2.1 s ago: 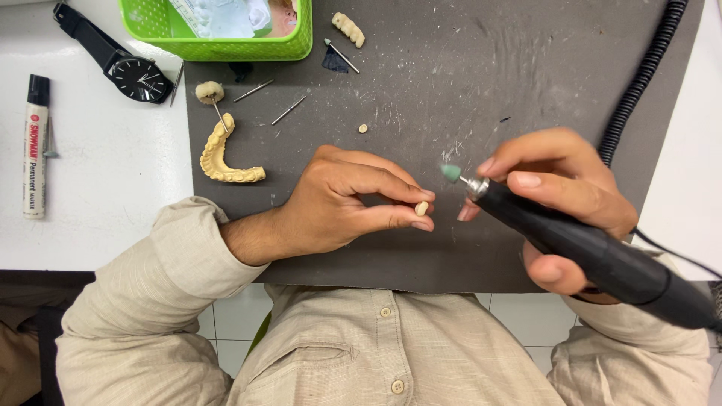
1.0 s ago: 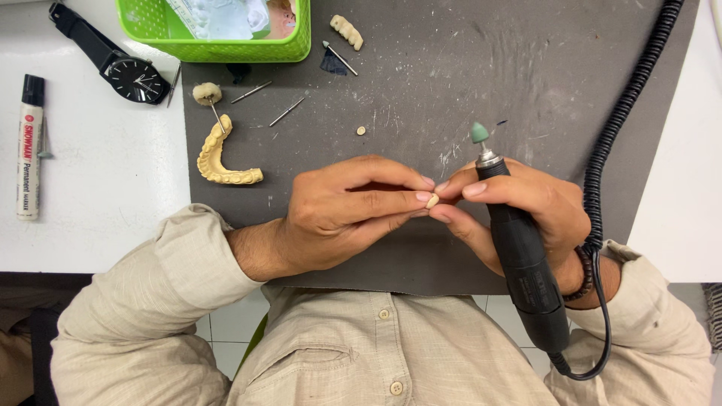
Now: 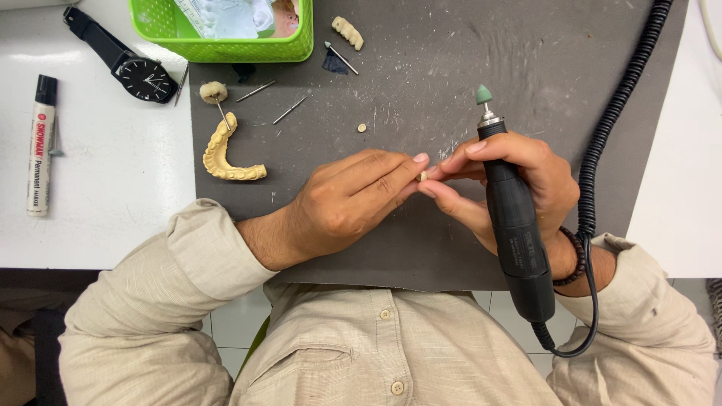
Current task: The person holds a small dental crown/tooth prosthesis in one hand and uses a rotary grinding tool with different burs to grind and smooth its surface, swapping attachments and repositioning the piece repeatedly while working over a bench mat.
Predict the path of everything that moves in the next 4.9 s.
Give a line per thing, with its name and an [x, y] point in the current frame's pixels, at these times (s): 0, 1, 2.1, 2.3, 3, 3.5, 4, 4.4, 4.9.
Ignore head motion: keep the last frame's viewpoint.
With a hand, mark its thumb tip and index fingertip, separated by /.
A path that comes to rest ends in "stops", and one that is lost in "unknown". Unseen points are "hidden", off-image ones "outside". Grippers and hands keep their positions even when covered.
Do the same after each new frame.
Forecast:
small ivory dental crown: [423, 177] [428, 207] [425, 210] stops
black rotary handpiece with green bur: [516, 217] [577, 272] [551, 276] [559, 274] [550, 275] [558, 276] [548, 279] [557, 276] [546, 280]
left hand: [418, 190]/[424, 158] [419, 217]/[432, 195] [416, 217]/[428, 197] stops
right hand: [429, 188]/[469, 144] [454, 234]/[480, 205] [442, 234]/[467, 209] [447, 238]/[470, 209] [442, 232]/[468, 205] [445, 234]/[470, 205] [440, 240]/[459, 212] [448, 234]/[473, 205] [439, 243]/[458, 213]

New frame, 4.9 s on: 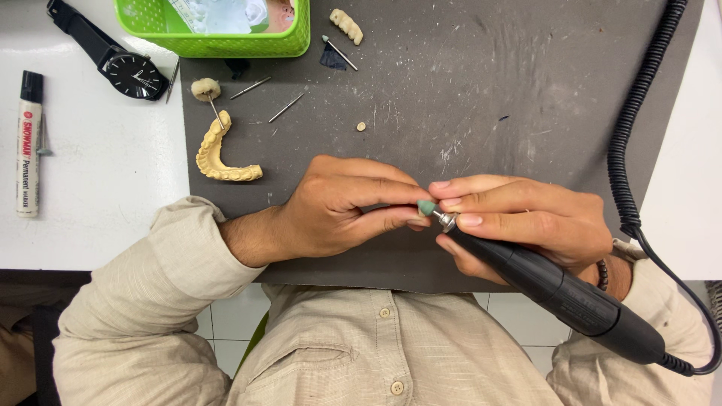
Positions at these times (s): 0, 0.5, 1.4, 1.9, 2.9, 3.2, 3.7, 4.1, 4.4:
black rotary handpiece with green bur: [549, 284] [563, 281] [572, 280] [580, 284] [575, 284] [575, 286] [570, 287] stops
right hand: [440, 244]/[460, 214] [449, 234]/[478, 204] [452, 240]/[476, 207] [454, 236]/[476, 211] [452, 237]/[471, 209] [447, 238]/[468, 213] stops

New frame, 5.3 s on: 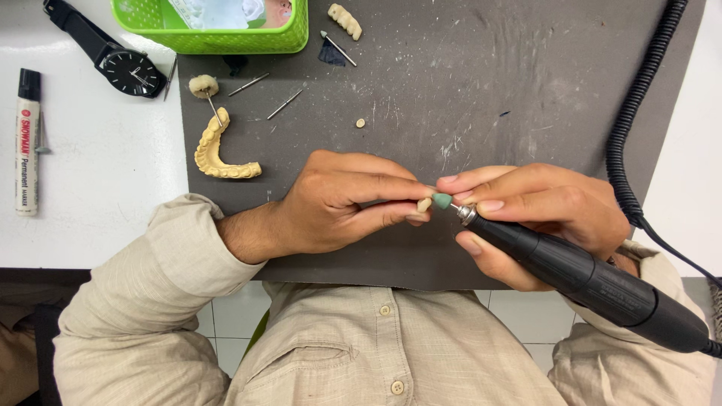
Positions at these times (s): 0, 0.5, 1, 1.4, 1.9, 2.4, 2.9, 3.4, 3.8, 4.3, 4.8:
black rotary handpiece with green bur: [580, 274] [565, 280] [564, 286] [592, 274] [567, 283] [602, 266] [598, 273] [581, 281] [575, 281] [580, 281] [573, 286]
right hand: [457, 230]/[487, 196] [448, 232]/[475, 203] [441, 238]/[461, 209] [464, 232]/[486, 197] [445, 235]/[466, 205] [486, 229]/[519, 188] [472, 236]/[503, 197] [449, 238]/[467, 207] [443, 240]/[463, 211] [451, 239]/[472, 208] [449, 241]/[470, 208]

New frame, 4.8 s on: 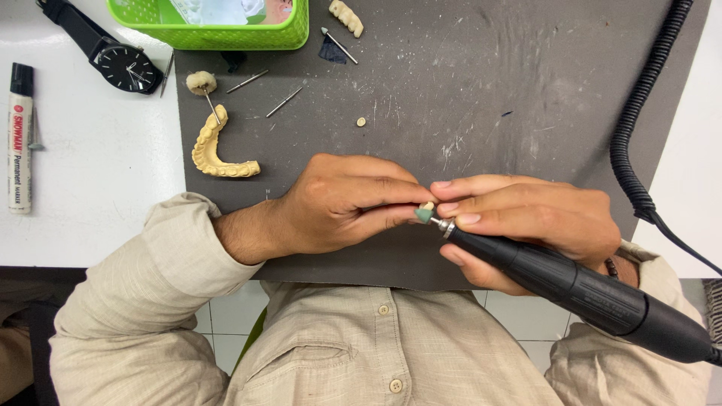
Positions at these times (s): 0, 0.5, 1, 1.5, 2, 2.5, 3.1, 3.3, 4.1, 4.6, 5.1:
small ivory dental crown: [428, 206] [429, 206] [429, 206] [428, 203] [435, 207] [442, 201] [434, 191] [434, 199] [435, 210] stops
black rotary handpiece with green bur: [573, 288] [572, 288] [571, 288] [574, 286] [540, 263] [543, 259] [542, 261] [543, 264] [580, 276] [587, 281] [587, 282]
left hand: [417, 214]/[428, 197] [419, 216]/[430, 195] [419, 216]/[430, 197] [417, 211]/[431, 191] [424, 213]/[443, 203] [425, 213]/[442, 187] [424, 205]/[440, 176] [426, 214]/[444, 186] [425, 220]/[434, 201] stops
right hand: [449, 241]/[471, 208] [447, 240]/[467, 208] [447, 239]/[467, 209] [452, 241]/[477, 205] [451, 223]/[489, 196] [453, 221]/[487, 184] [448, 216]/[474, 188] [456, 236]/[478, 195] [468, 241]/[487, 207] [462, 241]/[484, 213] [463, 240]/[479, 210]

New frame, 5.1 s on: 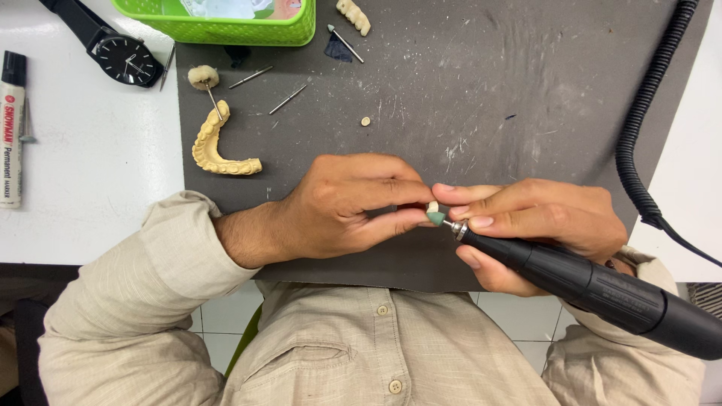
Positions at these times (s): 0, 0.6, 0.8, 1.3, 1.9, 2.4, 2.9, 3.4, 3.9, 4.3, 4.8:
black rotary handpiece with green bur: [585, 285] [590, 280] [592, 272] [589, 274] [592, 278] [594, 276] [598, 274] [593, 275] [591, 283] [586, 287] [592, 286]
right hand: [463, 242]/[480, 213] [464, 235]/[477, 208] [470, 228]/[486, 200] [460, 231]/[473, 208] [462, 240]/[478, 211] [465, 240]/[480, 209] [471, 238]/[483, 210] [464, 243]/[478, 216] [462, 244]/[476, 216] [458, 248]/[475, 218] [464, 250]/[478, 219]

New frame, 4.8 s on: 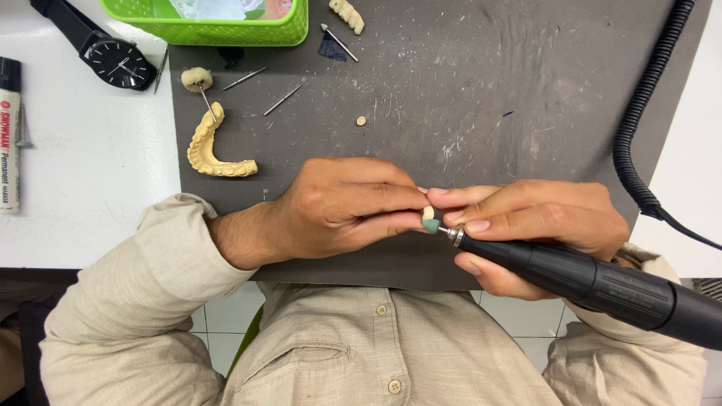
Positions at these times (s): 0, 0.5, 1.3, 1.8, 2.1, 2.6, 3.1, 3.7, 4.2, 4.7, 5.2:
black rotary handpiece with green bur: [592, 283] [600, 272] [600, 275] [599, 277] [594, 279] [590, 282] [596, 277] [588, 279] [585, 288] [585, 290] [573, 296]
right hand: [463, 248]/[477, 217] [473, 242]/[486, 214] [472, 240]/[486, 211] [466, 246]/[478, 213] [466, 246]/[478, 214] [459, 247]/[477, 217] [469, 241]/[485, 209] [464, 243]/[480, 212] [460, 249]/[480, 220] [462, 253]/[486, 221] [454, 262]/[471, 231]

